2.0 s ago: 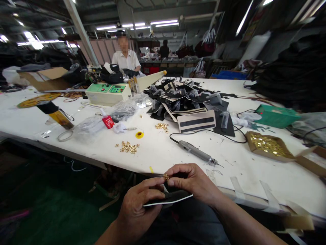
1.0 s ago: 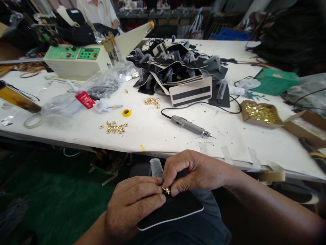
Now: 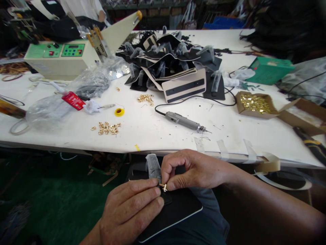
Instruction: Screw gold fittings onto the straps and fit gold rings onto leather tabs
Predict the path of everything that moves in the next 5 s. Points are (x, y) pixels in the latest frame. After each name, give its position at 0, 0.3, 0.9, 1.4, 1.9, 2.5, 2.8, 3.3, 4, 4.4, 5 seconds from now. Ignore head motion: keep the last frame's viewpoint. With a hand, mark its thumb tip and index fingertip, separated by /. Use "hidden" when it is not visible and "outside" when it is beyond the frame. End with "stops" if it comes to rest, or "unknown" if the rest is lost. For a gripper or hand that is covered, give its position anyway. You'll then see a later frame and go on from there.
black and beige leather panel with straps: (173, 211) (174, 209) (174, 206) (168, 198) (164, 184) (164, 187) (162, 179) (160, 160) stops
gold ring fitting: (164, 187) (165, 188) (165, 186) (161, 182) (157, 177) (161, 180) hidden hidden hidden hidden hidden
left hand: (155, 208)/(162, 202) (157, 205)/(164, 200) (160, 198)/(168, 195) (154, 192)/(160, 191) (153, 184)/(158, 184) (158, 187)/(163, 189) (160, 160)/(158, 157) (161, 134)/(158, 132) (162, 135)/(158, 132) (159, 135)/(157, 133) (157, 137)/(159, 133)
right hand: (166, 192)/(164, 188) (167, 193)/(165, 190) (172, 186)/(169, 193) (164, 184)/(159, 184) (173, 203)/(156, 169) (168, 189)/(156, 187) (163, 159)/(165, 163) (159, 134)/(159, 133) (161, 135)/(164, 133) stops

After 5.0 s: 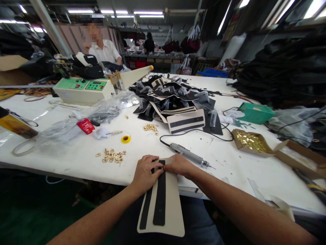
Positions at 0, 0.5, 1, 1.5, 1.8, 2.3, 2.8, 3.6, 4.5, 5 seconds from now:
black and beige leather panel with straps: (162, 199) (163, 198) (167, 197) (167, 199) (168, 200) (168, 201) (168, 202) (168, 199) (166, 197) (166, 196)
gray electric screwdriver: (189, 155) (189, 155) (182, 146) (179, 142) (178, 144) (177, 146) (174, 146) (179, 146) (189, 143) (185, 152)
right hand: (165, 168)/(168, 168) (169, 162)/(170, 161) (183, 151)/(183, 148) (160, 145)/(162, 150) (158, 147)/(161, 151) (155, 149)/(159, 152) (152, 153)/(156, 154) (155, 150)/(159, 154) (168, 143)/(170, 147) (180, 154)/(182, 147)

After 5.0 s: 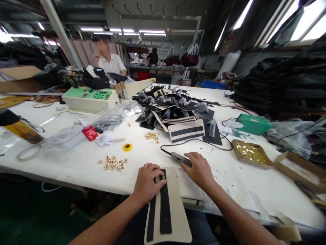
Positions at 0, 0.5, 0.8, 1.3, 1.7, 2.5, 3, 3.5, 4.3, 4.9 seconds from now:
black and beige leather panel with straps: (166, 207) (162, 184) (163, 181) (161, 217) (159, 221) (161, 220) (154, 243) outside outside outside
gold ring fitting: hidden hidden hidden hidden (166, 177) (162, 177) (157, 191) (156, 244) outside outside
left hand: (164, 180)/(164, 176) (165, 182)/(161, 168) (163, 184)/(154, 162) (167, 187)/(163, 180) (165, 194)/(162, 192) (155, 216)/(161, 216) outside/(150, 239) outside outside outside
right hand: (180, 163)/(182, 156) (167, 173)/(166, 165) (168, 174)/(168, 172) (169, 180)/(172, 178) (168, 190)/(171, 192) (166, 176)/(163, 172) (158, 195)/(158, 193) outside outside outside

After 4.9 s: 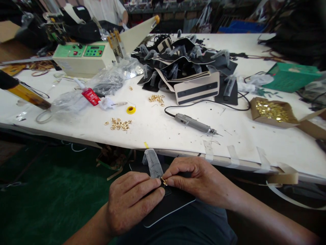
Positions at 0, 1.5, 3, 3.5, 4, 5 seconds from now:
black and beige leather panel with straps: (169, 203) (175, 191) (158, 171) (154, 160) (156, 160) (156, 163)
left hand: (157, 194)/(164, 191) (162, 187)/(168, 184) (167, 151)/(166, 147) (163, 136)/(162, 134) (162, 137)/(162, 134) (160, 138)/(159, 135)
right hand: (166, 180)/(163, 184) (179, 215)/(165, 182) (169, 151)/(171, 154) (165, 136)/(165, 137) (165, 136)/(167, 137) (163, 137)/(164, 136)

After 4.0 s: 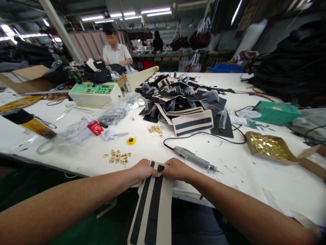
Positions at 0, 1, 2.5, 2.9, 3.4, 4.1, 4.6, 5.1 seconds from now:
black and beige leather panel with straps: (153, 206) (153, 209) (153, 209) (153, 210) (154, 214) stops
gray electric screwdriver: (195, 159) (195, 159) (186, 155) (190, 151) (173, 147) (171, 150) stops
right hand: (163, 174)/(164, 176) (160, 175)/(161, 173) (181, 160)/(185, 152) (186, 150)/(181, 151) (149, 158)/(156, 161) (146, 161)/(154, 164) (145, 164)/(152, 164) (147, 162)/(154, 164)

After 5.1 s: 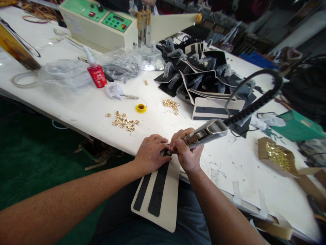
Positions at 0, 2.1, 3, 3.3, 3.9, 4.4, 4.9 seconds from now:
black and beige leather panel with straps: (158, 189) (143, 211) (134, 186) (132, 202) outside outside outside
gray electric screwdriver: (203, 135) (223, 156) stops
gold ring fitting: hidden hidden hidden (141, 158) (174, 241) (181, 240) (181, 244)
left hand: (170, 157)/(171, 149) (148, 213)/(149, 190) (128, 187)/(124, 193) (119, 201)/(127, 202) outside outside outside
right hand: (175, 138)/(178, 142) (150, 228)/(135, 218) (134, 128)/(132, 130) (137, 158)/(141, 159) outside/(170, 242) outside/(181, 231) outside

